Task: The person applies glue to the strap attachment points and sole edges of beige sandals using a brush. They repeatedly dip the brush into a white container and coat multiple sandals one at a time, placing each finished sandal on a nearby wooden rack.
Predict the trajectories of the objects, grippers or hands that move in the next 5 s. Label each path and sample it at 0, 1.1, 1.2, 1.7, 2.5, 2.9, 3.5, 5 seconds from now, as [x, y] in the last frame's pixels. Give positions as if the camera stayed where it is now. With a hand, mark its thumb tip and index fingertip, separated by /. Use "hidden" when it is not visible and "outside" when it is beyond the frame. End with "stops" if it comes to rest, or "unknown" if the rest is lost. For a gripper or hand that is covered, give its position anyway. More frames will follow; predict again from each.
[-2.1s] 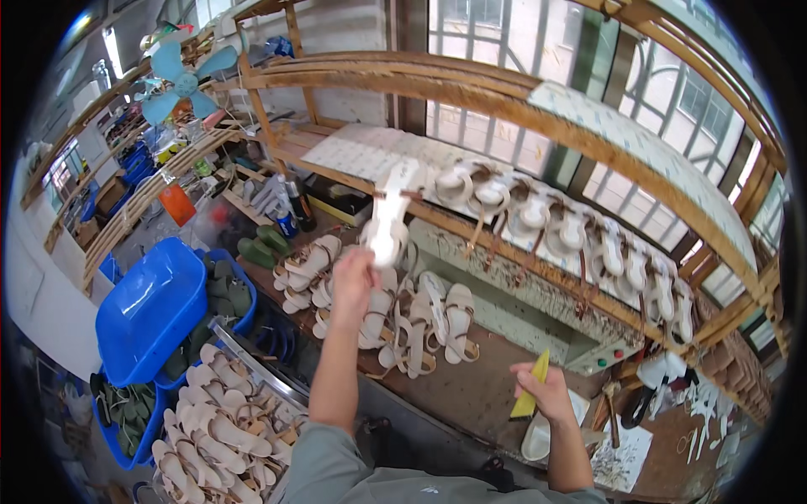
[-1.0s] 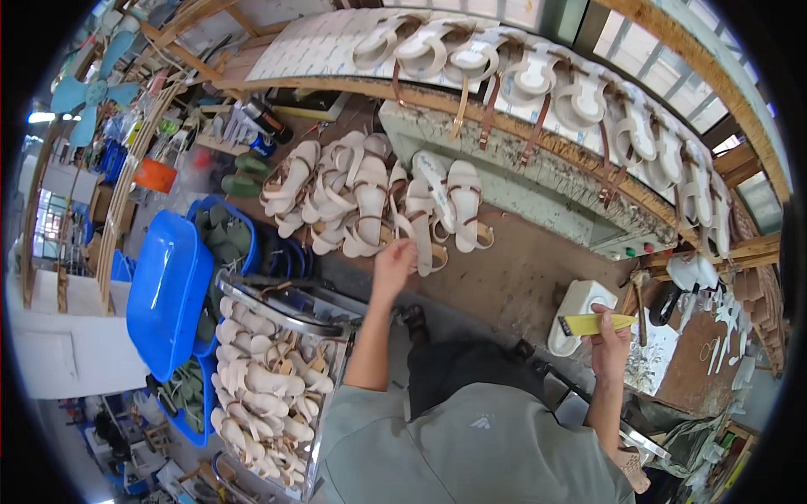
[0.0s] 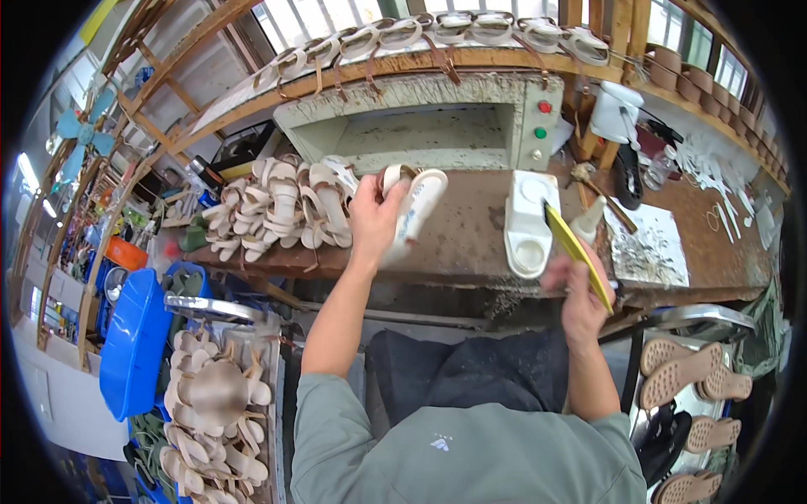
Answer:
yellow glue brush: [579, 256] [573, 214] [571, 210] [548, 264] [540, 272] [542, 286] [565, 316] [565, 350]
beige sandal with brown strap: [411, 212] [471, 355] [471, 348] [469, 304] [493, 292] [497, 301] [506, 310] [507, 308]
left hand: [403, 184]/[396, 186] [456, 330]/[484, 329] [455, 324]/[481, 323] [447, 286]/[468, 281] [470, 274]/[506, 276] [472, 281]/[510, 283] [484, 288]/[517, 287] [489, 280]/[527, 295]
right hand: [574, 264]/[572, 236] [567, 213]/[563, 211] [565, 210]/[562, 209] [539, 266]/[538, 260] [533, 274]/[535, 267] [537, 293]/[540, 279] [557, 323]/[558, 310] [558, 359]/[561, 342]

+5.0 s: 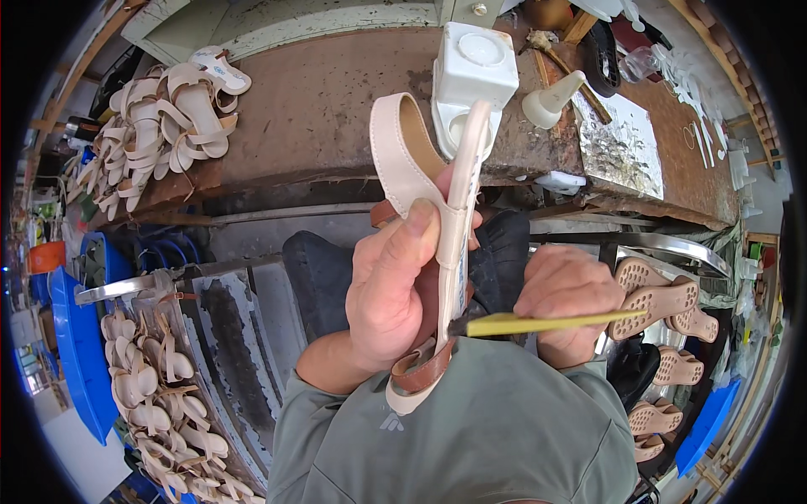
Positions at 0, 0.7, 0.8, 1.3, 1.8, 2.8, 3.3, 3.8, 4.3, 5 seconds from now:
yellow glue brush: [545, 323] [547, 312] [542, 288] [563, 238] [509, 234] [562, 348] [566, 344] [544, 311] [527, 147] [508, 146]
beige sandal with brown strap: [444, 256] [441, 258] [441, 258] [375, 215] [344, 183] [297, 289] [301, 327] [338, 301] [313, 168] [346, 147]
left hand: [404, 202]/[479, 219] [395, 214]/[470, 209] [392, 217]/[470, 209] [312, 176]/[366, 122] [343, 255]/[367, 201] [413, 322]/[412, 287] [433, 340]/[425, 305] [393, 365]/[398, 321] [335, 193]/[341, 159] [354, 172]/[360, 142]
right hand: [533, 335]/[538, 310] [525, 313]/[539, 292] [528, 290]/[541, 274] [569, 241]/[557, 225] [487, 228]/[480, 243] [534, 368]/[540, 346] [532, 393]/[546, 369] [525, 321]/[530, 293] [518, 144]/[513, 140] [495, 146]/[492, 145]

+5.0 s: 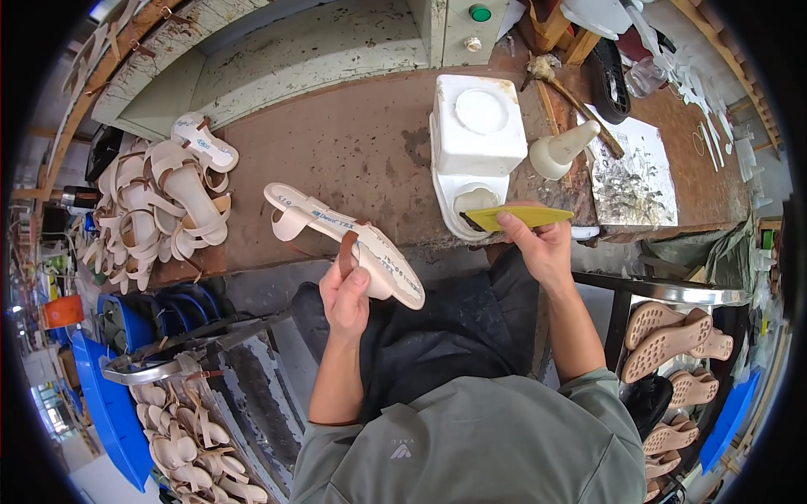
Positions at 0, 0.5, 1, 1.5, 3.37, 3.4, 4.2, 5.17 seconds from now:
yellow glue brush: [517, 218] [498, 373] [498, 454] [508, 477] [503, 425] [506, 430] [554, 485] [495, 313]
beige sandal with brown strap: [345, 242] [368, 332] [367, 395] [367, 412] [338, 426] [329, 427] [297, 425] [352, 376]
left hand: [357, 273]/[360, 230] [380, 402]/[416, 361] [387, 462]/[407, 381] [379, 467]/[418, 421] [386, 480]/[374, 421] [383, 482]/[361, 406] [358, 464]/[310, 378] [373, 433]/[343, 421]
right hand: [504, 220]/[500, 217] [478, 383]/[486, 362] [485, 460]/[490, 446] [495, 483]/[500, 470] [506, 442]/[498, 420] [499, 441]/[492, 420] [563, 499]/[546, 482] [471, 269]/[470, 304]

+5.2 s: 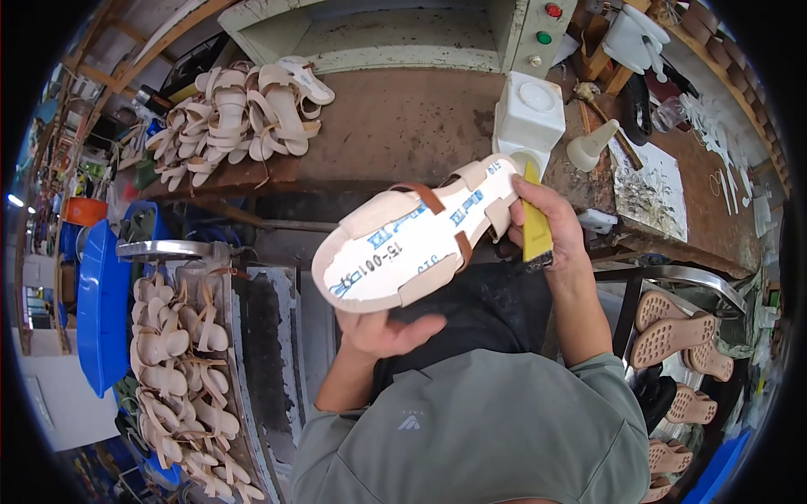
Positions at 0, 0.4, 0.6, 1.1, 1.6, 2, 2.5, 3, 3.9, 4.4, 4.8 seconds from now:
yellow glue brush: [536, 217] [563, 291] [519, 381] [573, 350] [577, 318] [571, 312] [617, 258] [575, 363] [584, 367] [599, 217] [522, 246]
beige sandal with brown strap: [416, 236] [424, 266] [425, 269] [439, 268] [437, 268] [424, 266] [439, 260] [446, 265] [420, 271] [384, 232] [384, 212]
left hand: [420, 298]/[404, 260] [451, 298]/[461, 274] [453, 306]/[460, 276] [452, 308]/[468, 271] [464, 319]/[466, 277] [457, 298]/[457, 265] [441, 300]/[439, 272] [431, 304]/[416, 273] [454, 298]/[449, 269] [383, 269]/[359, 241] [358, 246]/[324, 192]
right hand: [521, 178]/[518, 206] [556, 322]/[553, 269] [510, 376]/[506, 368] [562, 380]/[566, 347] [551, 348]/[556, 314] [543, 361]/[550, 327] [611, 312]/[611, 269] [558, 380]/[560, 354] [533, 367]/[547, 332] [591, 198]/[579, 197] [500, 229]/[499, 255]

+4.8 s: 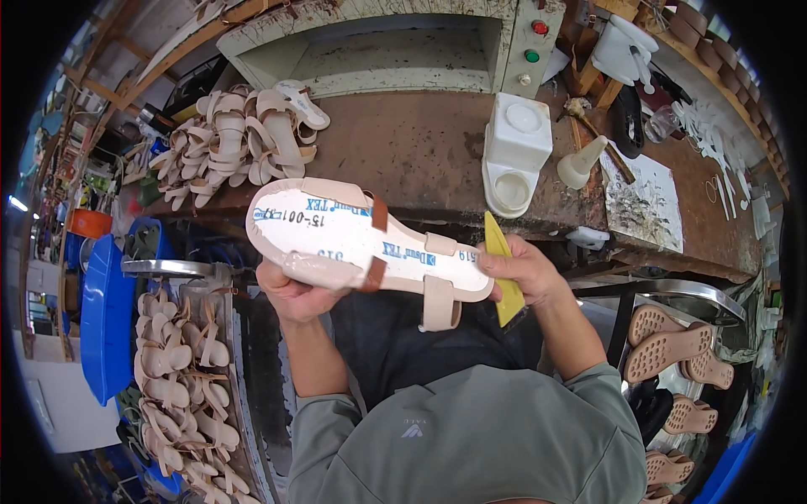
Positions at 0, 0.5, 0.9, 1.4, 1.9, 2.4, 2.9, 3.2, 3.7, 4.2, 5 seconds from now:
yellow glue brush: [503, 270] [489, 258] [489, 260] [532, 203] [550, 208] [524, 241] [535, 269] [541, 287] [558, 332] [583, 288] [569, 294]
beige sandal with brown strap: [368, 243] [377, 197] [404, 194] [418, 210] [444, 205] [451, 215] [451, 222] [455, 225] [464, 224] [476, 247] [476, 259]
left hand: [345, 275]/[312, 227] [421, 256]/[422, 208] [409, 234]/[420, 226] [410, 237]/[423, 239] [441, 244]/[449, 256] [464, 282]/[466, 286] [464, 298]/[464, 302] [466, 300]/[463, 305] [474, 303]/[462, 311] [496, 342]/[486, 340] [500, 347]/[487, 349]
right hand: [481, 254]/[482, 278] [474, 233]/[468, 254] [468, 242]/[464, 265] [522, 203]/[521, 197] [540, 208]/[537, 207] [508, 250]/[515, 229] [519, 281]/[527, 260] [527, 297]/[533, 278] [545, 340]/[549, 324] [564, 294]/[574, 276] [543, 304]/[564, 282]

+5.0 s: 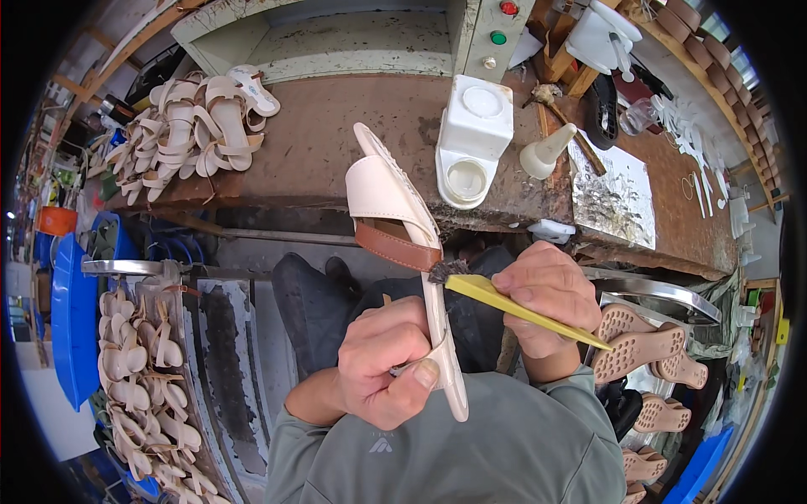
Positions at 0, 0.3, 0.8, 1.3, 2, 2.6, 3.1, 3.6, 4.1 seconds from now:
yellow glue brush: [520, 307] [531, 301] [531, 307] [510, 317] [499, 327] [373, 281] [304, 74] [336, 16] [387, 16]
beige sandal with brown strap: [410, 262] [412, 263] [398, 267] [381, 263] [334, 285] [267, 173] [129, 70] [146, 8] [150, 8]
left hand: [434, 366]/[422, 366] [433, 368]/[421, 368] [418, 370]/[406, 370] [392, 361]/[391, 360] [319, 377]/[345, 365] [254, 290]/[239, 278] [137, 135]/[146, 125] [142, 21]/[144, 22] [137, 50]/[143, 50]
right hand: [489, 316]/[514, 294] [506, 313]/[530, 288] [511, 327]/[510, 300] [489, 337]/[492, 310] [466, 340]/[466, 324] [333, 266]/[334, 280] [276, 82]/[284, 94] [313, 10]/[320, 27] outside/[376, 22]

